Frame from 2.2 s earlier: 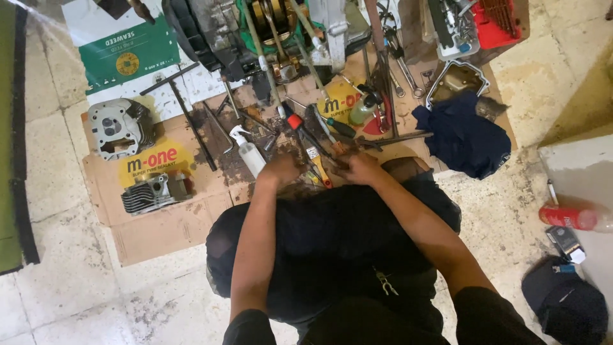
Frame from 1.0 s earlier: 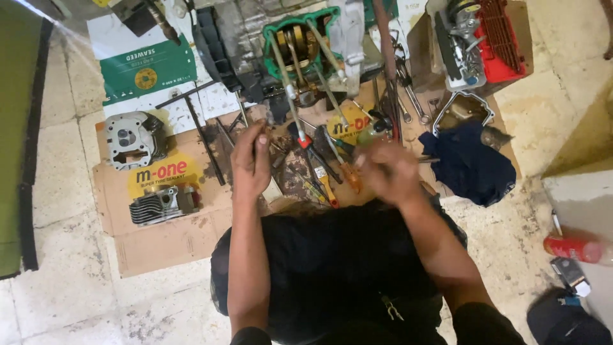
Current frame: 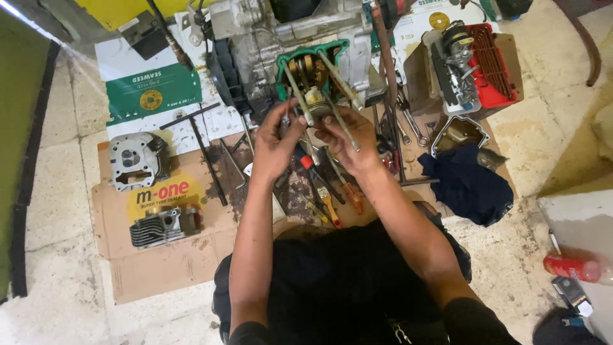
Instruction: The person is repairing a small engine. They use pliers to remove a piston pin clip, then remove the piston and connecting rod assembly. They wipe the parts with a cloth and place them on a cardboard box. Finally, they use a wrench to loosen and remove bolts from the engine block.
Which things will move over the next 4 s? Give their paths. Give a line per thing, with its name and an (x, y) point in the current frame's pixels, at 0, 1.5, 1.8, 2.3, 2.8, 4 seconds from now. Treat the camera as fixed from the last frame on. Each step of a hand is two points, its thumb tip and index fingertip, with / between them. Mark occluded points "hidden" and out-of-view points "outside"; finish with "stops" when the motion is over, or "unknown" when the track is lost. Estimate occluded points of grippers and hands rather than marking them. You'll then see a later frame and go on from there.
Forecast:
left hand: (303, 122)/(296, 103) (277, 124)/(285, 109) (277, 126)/(286, 110) (281, 128)/(289, 111) (277, 129)/(286, 112) (281, 118)/(294, 107)
right hand: (325, 118)/(330, 114) (329, 108)/(316, 93) (331, 107)/(320, 90) (330, 108)/(319, 88) (330, 106)/(324, 89) (338, 110)/(331, 96)

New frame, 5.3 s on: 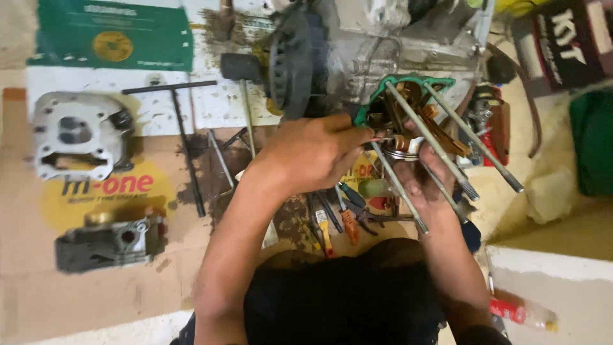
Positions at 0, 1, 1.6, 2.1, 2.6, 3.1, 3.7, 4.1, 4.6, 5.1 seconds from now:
silver piston: (402, 148) (410, 150) (408, 150) (406, 148) (404, 147) (402, 146) (397, 144) (378, 146) (402, 140) (406, 141)
thin metal pick tool: (377, 140) (376, 142) (375, 141) (378, 140) hidden hidden hidden (311, 225) stops
left hand: (358, 149)/(374, 140) (357, 156)/(375, 146) (354, 155)/(371, 142) (356, 155)/(373, 143) (361, 148)/(371, 145) (381, 150)/(383, 141) (301, 219)/(298, 217) (339, 166)/(340, 151) (405, 157)/(398, 129) (404, 153)/(401, 123)
right hand: (429, 147)/(408, 118) (440, 146)/(414, 126) (438, 148)/(414, 129) (437, 143)/(410, 122) (434, 144)/(410, 127) (425, 144)/(405, 129) (408, 143)/(402, 150) (394, 150)/(388, 134) (421, 138)/(412, 144) (434, 133)/(426, 152)

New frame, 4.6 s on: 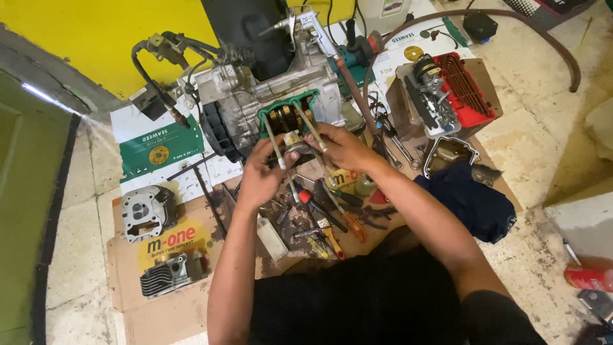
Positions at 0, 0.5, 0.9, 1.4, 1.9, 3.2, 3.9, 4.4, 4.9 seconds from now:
silver piston: (295, 145) (296, 144) (299, 145) (306, 161) (324, 196) (303, 208) (273, 196) (286, 194) (286, 190)
navy blue cloth: (471, 203) (471, 203) (471, 203) (471, 203) (471, 203) (471, 203) (471, 203) (461, 196) hidden
left hand: (294, 156)/(287, 138) (293, 153)/(286, 134) (294, 156)/(288, 135) (308, 178)/(303, 152) (318, 221)/(304, 185) (310, 234)/(279, 198) (293, 211)/(248, 190) (302, 213)/(263, 180) (303, 210)/(262, 173)
right hand: (312, 137)/(312, 143) (320, 130)/(321, 145) (319, 130)/(321, 146) (330, 149)/(328, 162) (346, 190)/(340, 186) (296, 233)/(300, 199) (409, 143)/(418, 133) (464, 193)/(476, 196) unknown

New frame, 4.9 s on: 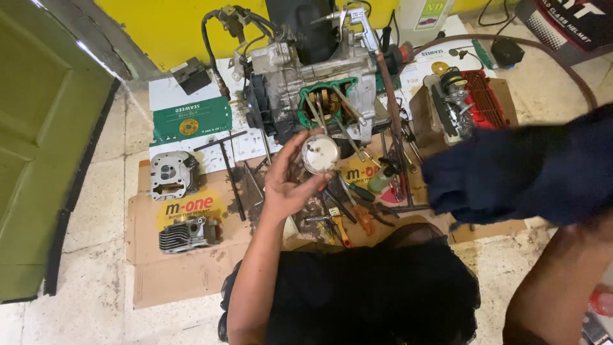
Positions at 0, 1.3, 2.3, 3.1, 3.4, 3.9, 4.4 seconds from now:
silver piston: (320, 153) (253, 175) (178, 226) (185, 263) (183, 263) (185, 263) (186, 268)
finned cylinder block: (189, 235) (189, 235) (193, 234) (203, 266) stops
navy blue cloth: hidden (381, 186) (408, 208) (403, 218) (401, 218) (407, 223) (433, 219)
left hand: (331, 175)/(303, 133) (270, 186)/(237, 161) (186, 230)/(171, 220) (200, 260)/(180, 254) (195, 265)/(175, 257) (197, 267)/(179, 257) (198, 263)/(190, 257)

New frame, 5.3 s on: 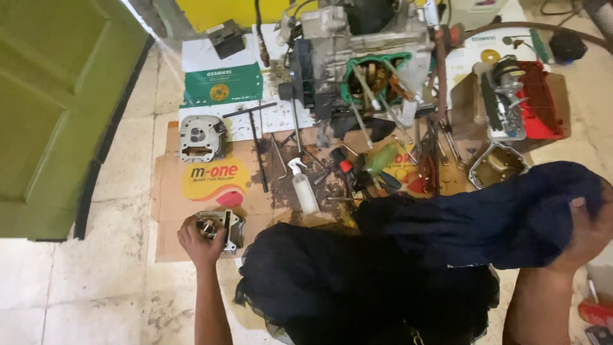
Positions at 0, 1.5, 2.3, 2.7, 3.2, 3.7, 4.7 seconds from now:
silver piston: (206, 227) (204, 230) (204, 232) (202, 231) (190, 196) (194, 192) (199, 192)
finned cylinder block: (220, 230) (219, 231) (219, 232) (217, 231) (204, 194) (207, 192) (212, 193)
navy blue cloth: (488, 218) (512, 227) (508, 226) (507, 222) (515, 202) (474, 74) (418, 101)
left hand: (222, 228)/(198, 218) (217, 232)/(184, 232) (219, 228)/(189, 231) (217, 228)/(187, 231) (187, 195)/(177, 199) (213, 190)/(177, 204) (338, 185)/(332, 174)
right hand: (578, 195)/(583, 182) (582, 208)/(596, 195) (575, 214)/(590, 199) (579, 212)/(594, 199) (605, 186)/outside (493, 41)/(526, 18) (363, 61)/(371, 33)

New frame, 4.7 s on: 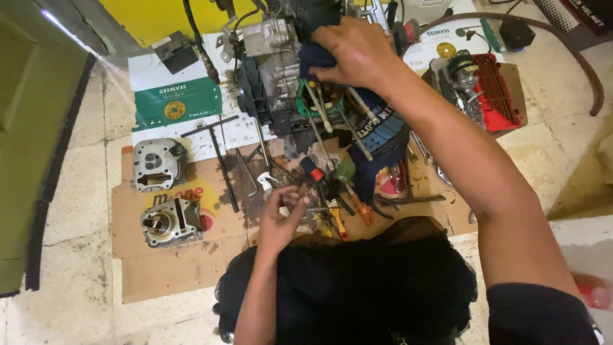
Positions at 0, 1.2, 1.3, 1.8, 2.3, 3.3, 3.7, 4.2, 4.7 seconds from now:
navy blue cloth: (369, 120) (557, 172) (515, 202) (462, 218) stops
left hand: (304, 204)/(297, 192) (310, 206)/(303, 195) (313, 205)/(308, 192) (312, 199)/(307, 186) (321, 199)/(316, 190) (326, 122)/(321, 115) (326, 119)/(326, 113) (327, 112)/(329, 109) (329, 113)/(329, 110)
right hand: (315, 71)/(320, 42) outside (530, 150)/(556, 143) (342, 145)/(341, 137) (333, 129)/(332, 121) (343, 138)/(343, 111) (332, 120)/(335, 112) (335, 109)/(335, 106) (336, 107)/(335, 106)

